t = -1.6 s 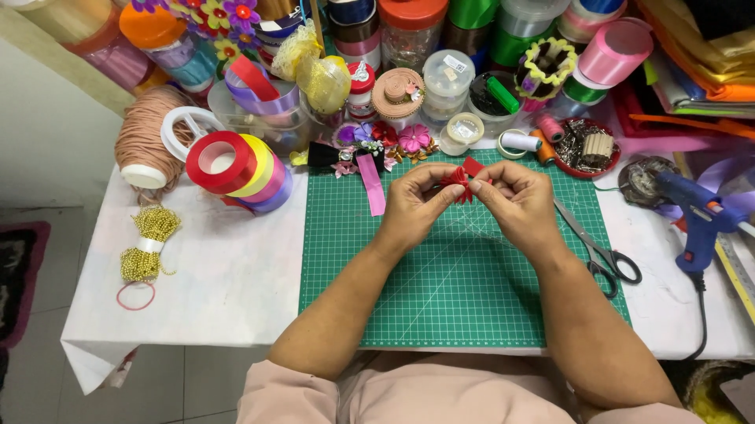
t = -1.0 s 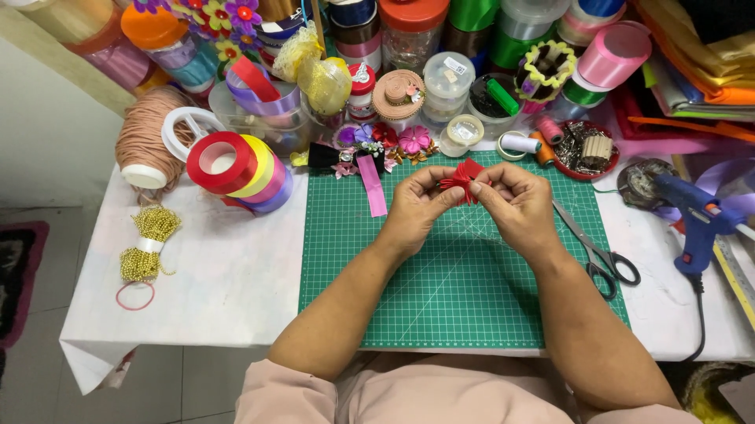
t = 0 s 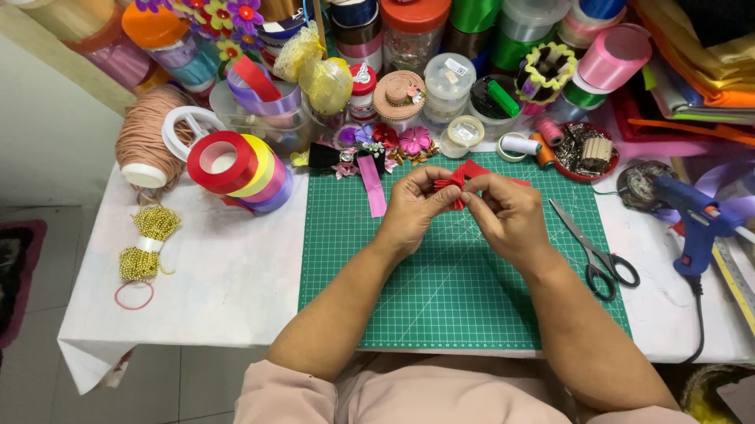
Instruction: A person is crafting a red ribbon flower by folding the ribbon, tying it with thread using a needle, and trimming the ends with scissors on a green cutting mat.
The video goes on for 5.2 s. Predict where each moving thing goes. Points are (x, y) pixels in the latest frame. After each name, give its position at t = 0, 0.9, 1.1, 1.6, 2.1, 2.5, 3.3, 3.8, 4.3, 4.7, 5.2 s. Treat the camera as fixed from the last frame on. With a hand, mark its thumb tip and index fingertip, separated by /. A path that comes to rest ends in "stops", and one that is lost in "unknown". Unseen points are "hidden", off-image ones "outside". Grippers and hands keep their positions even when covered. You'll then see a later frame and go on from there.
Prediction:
red folded ribbon flower: (453, 188) (454, 190) (454, 191) (454, 193) (446, 183) (446, 183) (447, 183) (448, 180) (449, 178) (448, 178) (440, 179)
left hand: (460, 186)/(455, 174) (456, 181)/(459, 174) (455, 181)/(461, 176) (453, 181)/(461, 180) (440, 171)/(449, 170) (445, 173)/(452, 170) (445, 174)/(453, 171) (449, 178)/(454, 173) (451, 179)/(455, 174) (452, 177)/(456, 174) (438, 172)/(444, 169)
right hand: (464, 193)/(460, 197) (465, 186)/(459, 195) (464, 193)/(460, 197) (463, 194)/(461, 194) (470, 185)/(453, 174) (455, 192)/(455, 184) (457, 192)/(454, 184) (457, 191)/(456, 184) (454, 189)/(454, 184) (450, 189)/(454, 185) (443, 194)/(445, 183)

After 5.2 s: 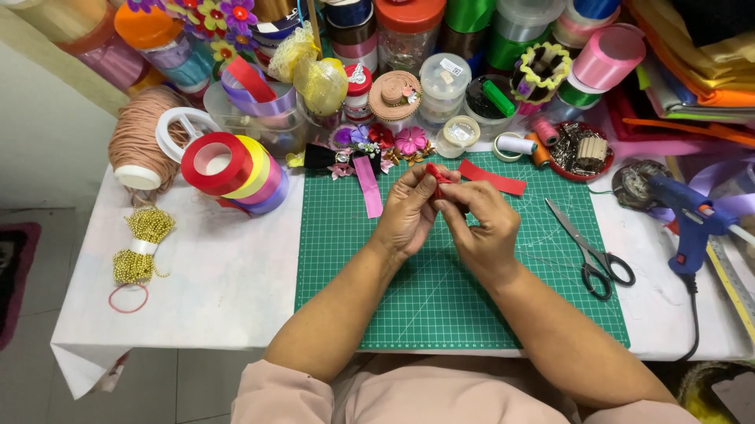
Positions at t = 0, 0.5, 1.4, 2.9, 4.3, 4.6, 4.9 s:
red folded ribbon flower: (435, 179) (448, 186) (456, 201) (352, 175) (385, 177) (431, 187) (454, 206)
left hand: (434, 173)/(440, 169) (448, 181)/(451, 176) (462, 194)/(465, 190) (364, 174)/(367, 169) (390, 172)/(390, 168) (434, 184)/(434, 176) (465, 205)/(462, 193)
right hand: (438, 195)/(441, 184) (451, 188)/(466, 181) (474, 180)/(473, 182) unknown

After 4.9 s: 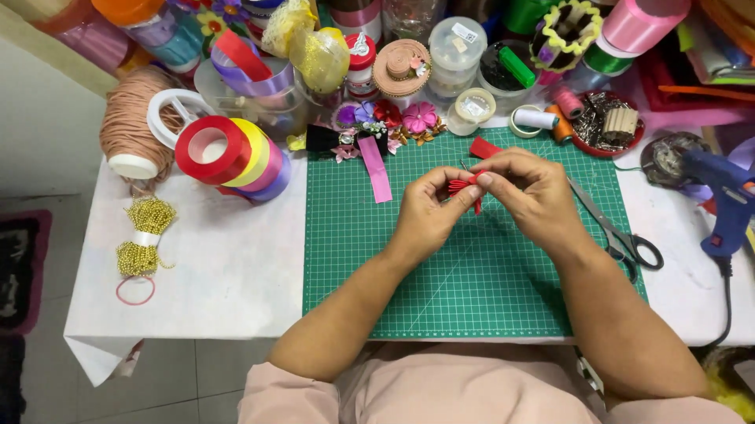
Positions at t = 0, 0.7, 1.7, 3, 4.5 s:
red folded ribbon flower: (468, 188) (469, 190) (465, 195) (454, 195) (454, 192)
left hand: (481, 187)/(477, 174) (481, 202)/(469, 181) (471, 189)/(467, 178) (462, 198)/(456, 177) (457, 190)/(446, 167)
right hand: (480, 174)/(473, 168) (477, 183)/(476, 181) (474, 184)/(474, 183) (481, 180)/(476, 180) (474, 192)/(468, 186)

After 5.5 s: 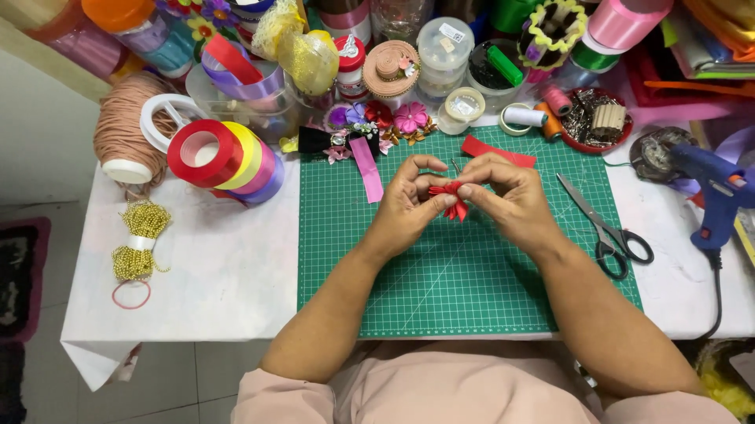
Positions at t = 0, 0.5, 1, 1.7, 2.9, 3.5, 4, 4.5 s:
red folded ribbon flower: (452, 199) (448, 193) (440, 187) (437, 187) (286, 136) (154, 169) (410, 207) (467, 225)
sewing needle with thread: hidden hidden (454, 185) (468, 180) hidden hidden (695, 248) (483, 212)
left hand: (456, 201)/(446, 169) (453, 190)/(445, 164) (442, 184)/(432, 158) (442, 184)/(429, 154) (284, 133)/(247, 118) (150, 164)/(108, 161) (411, 201)/(384, 168) (470, 222)/(449, 189)
right hand: (460, 190)/(455, 182) (480, 166)/(479, 178) (457, 186)/(457, 187) (474, 176)/(471, 180) unknown

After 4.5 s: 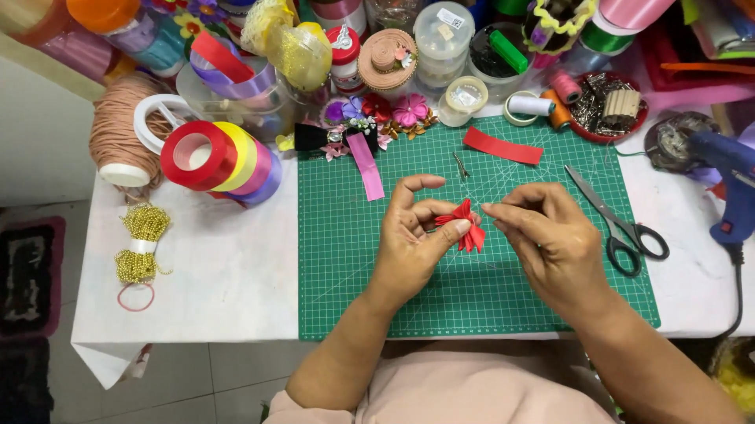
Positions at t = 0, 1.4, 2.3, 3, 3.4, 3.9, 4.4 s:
left hand: (467, 223)/(446, 188) (466, 227)/(448, 186) (466, 228)/(451, 197) (469, 224)/(475, 214) (469, 224)/(474, 208) (473, 224)/(476, 207) (464, 219)/(465, 202)
right hand: (503, 219)/(486, 207) (491, 229)/(480, 229) (497, 225)/(480, 235) (502, 223)/(482, 229) (493, 223)/(480, 230) (486, 222)/(478, 228) (494, 224)/(489, 226)

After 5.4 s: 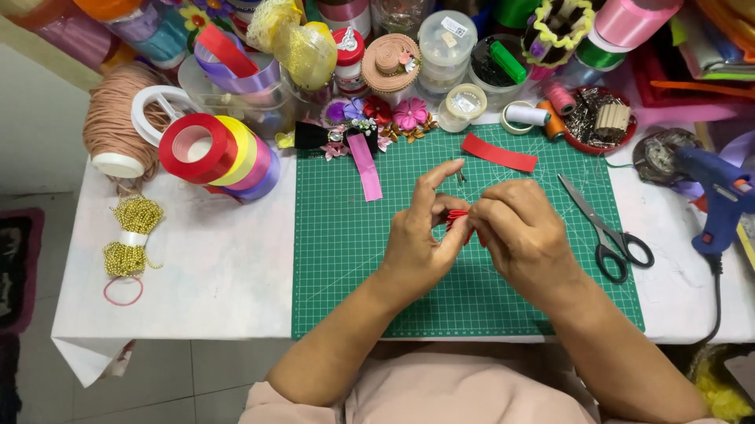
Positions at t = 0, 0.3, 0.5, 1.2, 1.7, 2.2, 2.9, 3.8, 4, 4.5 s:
red folded ribbon flower: (459, 221) (459, 196) (462, 160) (459, 65) (395, 56) (365, 36) (419, 55) (399, 56) (398, 53) (411, 49)
left hand: (464, 220)/(457, 163) (460, 196)/(449, 130) (464, 153)/(452, 75) (467, 63)/outside (402, 48)/outside (377, 31)/outside (419, 55)/outside (411, 50)/outside (409, 46)/outside (420, 43)/outside
right hand: (468, 206)/(471, 214) (470, 182)/(475, 187) (471, 144)/(480, 147) (509, 21)/(506, 43) unknown

